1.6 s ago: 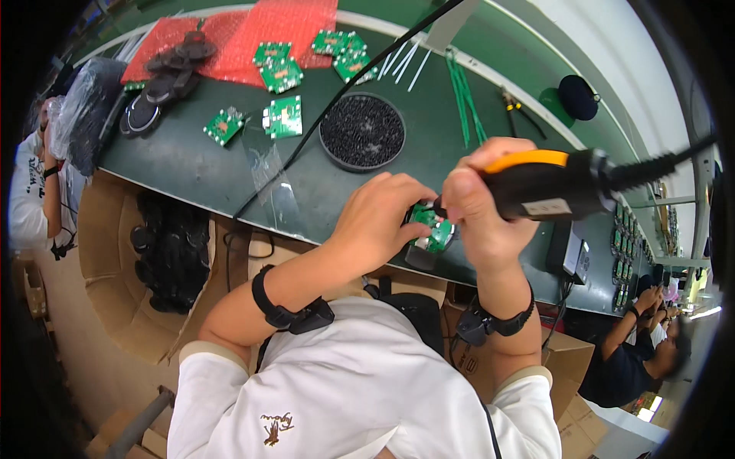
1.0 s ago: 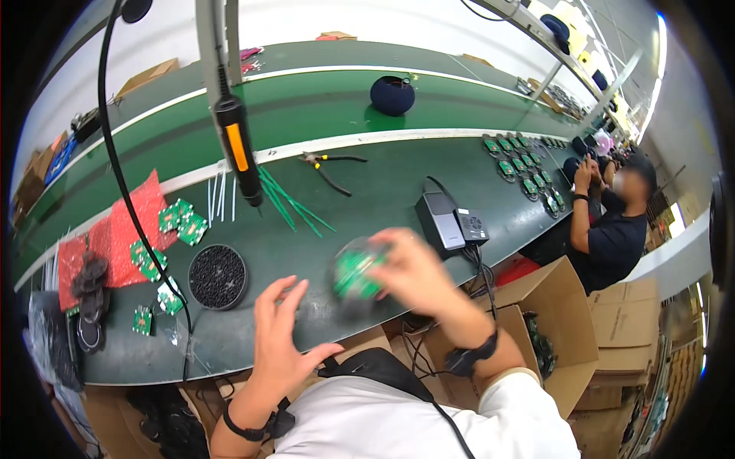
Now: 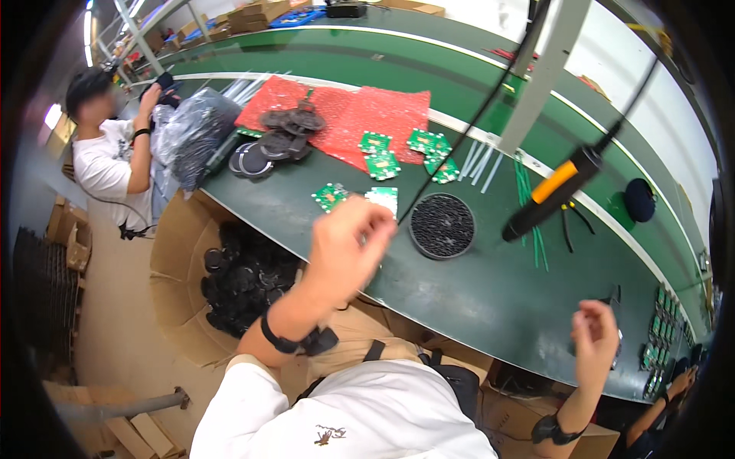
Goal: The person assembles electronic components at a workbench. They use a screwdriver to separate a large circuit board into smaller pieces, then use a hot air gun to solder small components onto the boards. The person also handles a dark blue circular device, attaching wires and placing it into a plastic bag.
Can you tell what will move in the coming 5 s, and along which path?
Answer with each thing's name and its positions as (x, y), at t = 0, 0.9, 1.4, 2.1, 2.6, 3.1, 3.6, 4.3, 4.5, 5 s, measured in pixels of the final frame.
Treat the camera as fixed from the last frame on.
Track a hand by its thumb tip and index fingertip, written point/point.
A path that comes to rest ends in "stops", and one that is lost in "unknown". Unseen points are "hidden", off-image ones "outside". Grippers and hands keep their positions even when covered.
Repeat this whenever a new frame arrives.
round black plastic housing: hidden (461, 310) (482, 303) (482, 301) (476, 307) (480, 308) stops
green circuit board: (330, 196) (330, 196) (322, 186) (510, 298) (488, 306) (489, 305) (492, 308) (488, 301) hidden hidden
left hand: (386, 231)/(386, 220) (440, 312)/(447, 296) (329, 202)/(314, 169) (468, 347)/(478, 321) (464, 350)/(477, 304) (469, 346)/(484, 303) (472, 327)/(477, 290) (469, 324)/(481, 295) (477, 319)/(482, 298) (472, 318)/(478, 296)
right hand: (578, 319)/(583, 307) (466, 324)/(471, 303) (491, 344)/(483, 319) (512, 307)/(521, 286) (490, 325)/(495, 314) (491, 328)/(499, 316) (504, 310)/(511, 291) (487, 327)/(492, 306) (486, 317)/(492, 300) (484, 319)/(488, 299)

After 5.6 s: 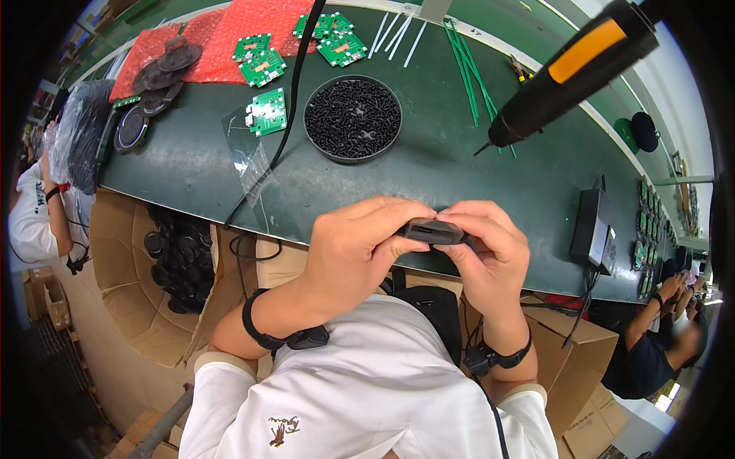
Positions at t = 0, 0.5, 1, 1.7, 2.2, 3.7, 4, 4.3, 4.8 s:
black and orange electric screwdriver: (572, 73) (572, 73) (572, 73) (572, 73) (551, 69) (571, 125) (580, 135) (579, 161) (566, 157)
round black plastic housing: (434, 231) (429, 232) (411, 223) (412, 224) (410, 229) stops
left hand: (418, 240)/(424, 211) (409, 239)/(421, 214) (401, 291)/(407, 243) (393, 255)/(398, 228) (343, 122)/(338, 121) (354, 120)/(355, 115) (385, 195)/(386, 188) (396, 218)/(396, 200) (397, 220)/(396, 202)
right hand: (440, 241)/(443, 217) (438, 236)/(438, 217) (436, 243)/(436, 213) (434, 236)/(439, 210) (519, 99)/(513, 39) (489, 90)/(485, 76) (501, 92)/(500, 72) (487, 112)/(492, 82) (465, 111)/(476, 85)

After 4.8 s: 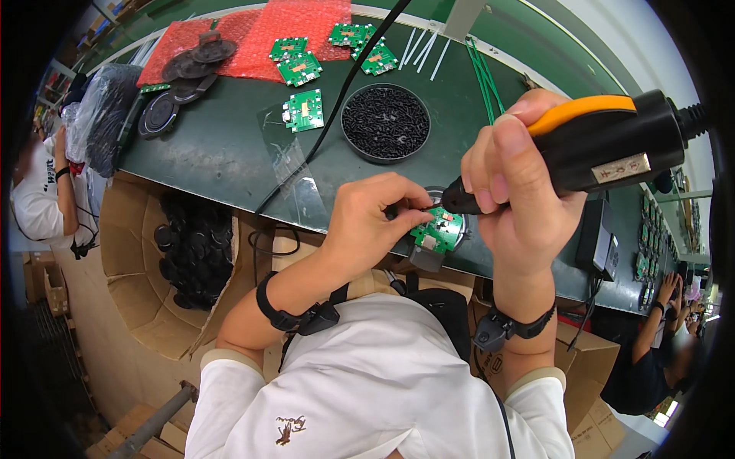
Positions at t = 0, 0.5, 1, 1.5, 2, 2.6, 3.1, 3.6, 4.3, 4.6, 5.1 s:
black and orange electric screwdriver: (574, 149) (565, 152) (555, 145) (550, 143) (537, 159) (562, 85) (588, 11) stops
round black plastic housing: (436, 227) (436, 228) (436, 229) (436, 230) (434, 229) (435, 228) (508, 231) (629, 219) (633, 193) hidden hidden
green circuit board: (439, 229) (440, 228) (440, 228) (438, 227) (437, 226) (439, 229) (523, 237) (632, 218) (635, 191) hidden hidden
left hand: (421, 218)/(422, 202) (428, 228)/(434, 195) (427, 229)/(433, 197) (431, 226)/(432, 199) (432, 225)/(435, 196) (428, 234)/(436, 202) (438, 235)/(448, 192) (405, 227)/(409, 219) (414, 223)/(416, 220) (425, 231)/(419, 220) (198, 93)/(185, 69)
right hand: (501, 115)/(508, 96) (477, 128)/(499, 111) (465, 129)/(487, 111) (452, 135)/(478, 116) (442, 157)/(477, 140) (511, 91)/(523, 55) (528, 256)/(538, 227) (633, 225)/(629, 225) (635, 201)/(633, 200) (652, 176)/(653, 160) (472, 237)/(477, 234)

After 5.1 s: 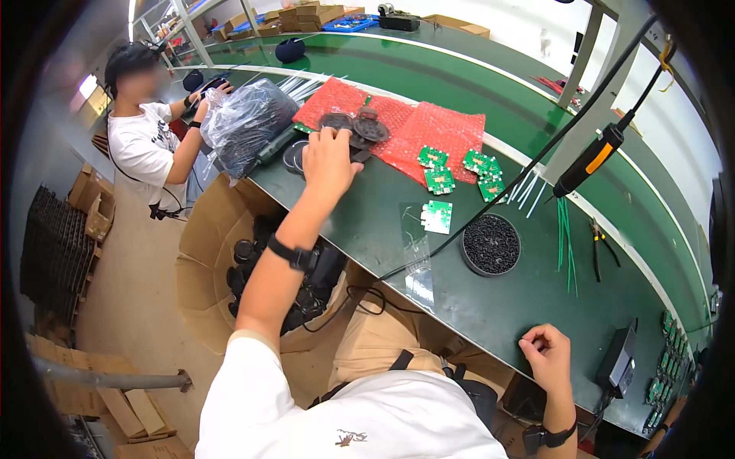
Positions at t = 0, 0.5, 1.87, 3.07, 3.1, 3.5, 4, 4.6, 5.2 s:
round black plastic housing: (354, 149) (413, 233) (518, 323) (515, 329) (515, 329) (524, 329) (519, 332) stops
green circuit board: (439, 180) (439, 180) (516, 329) (519, 330) (519, 330) hidden hidden hidden hidden
left hand: (350, 159)/(348, 133) (398, 212)/(408, 202) (501, 321)/(506, 305) (487, 358)/(518, 327) (486, 358)/(517, 328) (510, 340)/(527, 315) stops
right hand: (522, 343)/(527, 341) (518, 336)/(518, 329) (532, 330)/(535, 318) (525, 338)/(532, 321) (525, 339)/(533, 321) (528, 337)/(535, 318) (521, 340)/(528, 320) stops

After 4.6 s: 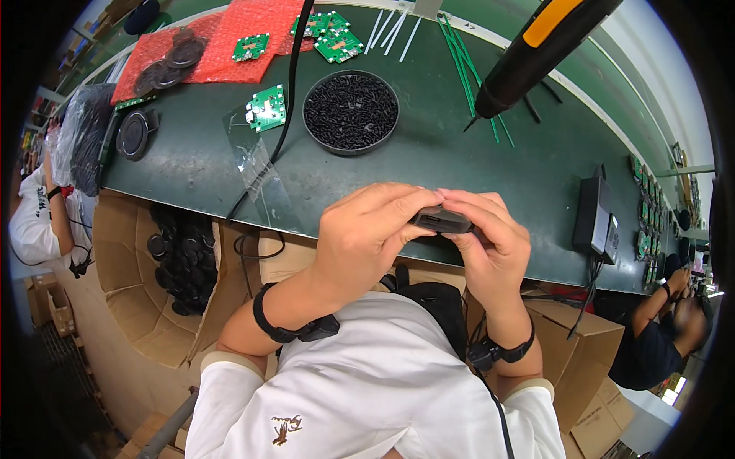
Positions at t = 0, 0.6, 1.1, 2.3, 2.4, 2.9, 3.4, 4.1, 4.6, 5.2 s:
black and orange electric screwdriver: (542, 44) (542, 44) (542, 44) (542, 44) outside (527, 39) (589, 125) (566, 133) (550, 130) (543, 159)
round black plastic housing: (441, 219) (437, 221) (434, 222) (422, 213) (422, 213) (422, 213) (425, 215) stops
left hand: (425, 225)/(434, 192) (427, 231)/(432, 196) (422, 234)/(432, 200) (342, 119)/(343, 113) (343, 115)/(341, 108) (359, 114)/(359, 101) (408, 206)/(414, 191) (415, 213)/(420, 184) stops
right hand: (445, 229)/(446, 201) (438, 231)/(441, 203) (438, 229)/(437, 205) (455, 62)/(500, 15) (438, 21)/outside (444, 68)/(441, 31) (483, 125)/(496, 75) (458, 125)/(482, 82) (446, 125)/(469, 83) (423, 157)/(456, 135)

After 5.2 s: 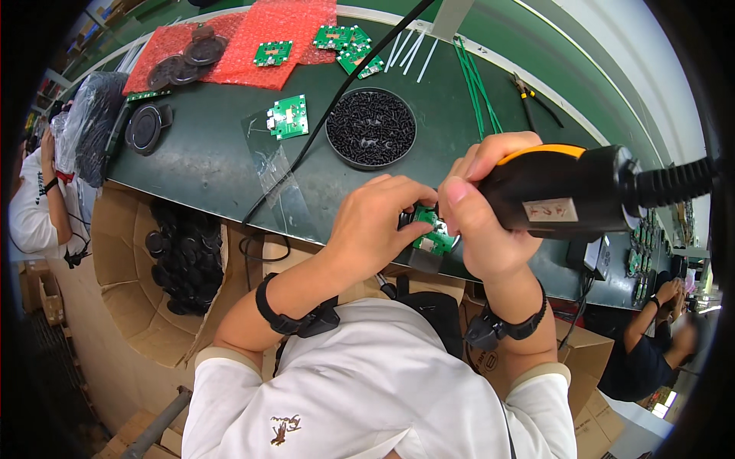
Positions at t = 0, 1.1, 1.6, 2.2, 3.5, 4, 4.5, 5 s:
black and orange electric screwdriver: (551, 192) (583, 8) stops
round black plastic housing: (432, 233) (589, 246) (619, 216) hidden hidden hidden hidden hidden
green circuit board: (434, 232) (591, 245) (620, 214) hidden hidden hidden hidden hidden
round black plastic housing: (146, 126) (146, 126) (146, 126) (146, 126) (434, 244) (453, 221) (462, 219) (461, 220)
green circuit board: (288, 117) (288, 117) (288, 117) (288, 117) (288, 117) (291, 116) (303, 166) (396, 212)
left hand: (428, 226)/(432, 199) (401, 369)/(384, 356) outside (256, 147)/(229, 169) (396, 222)/(402, 223) (289, 131)/(276, 100) (300, 170)/(296, 136) (384, 225)/(394, 178)
right hand: (447, 181)/(477, 164) (610, 264)/(614, 255) (620, 226)/(624, 226) (620, 221)/(623, 200) (456, 233)/(454, 209) (489, 231)/(479, 203) (483, 200)/(487, 198) (491, 232)/(495, 209)

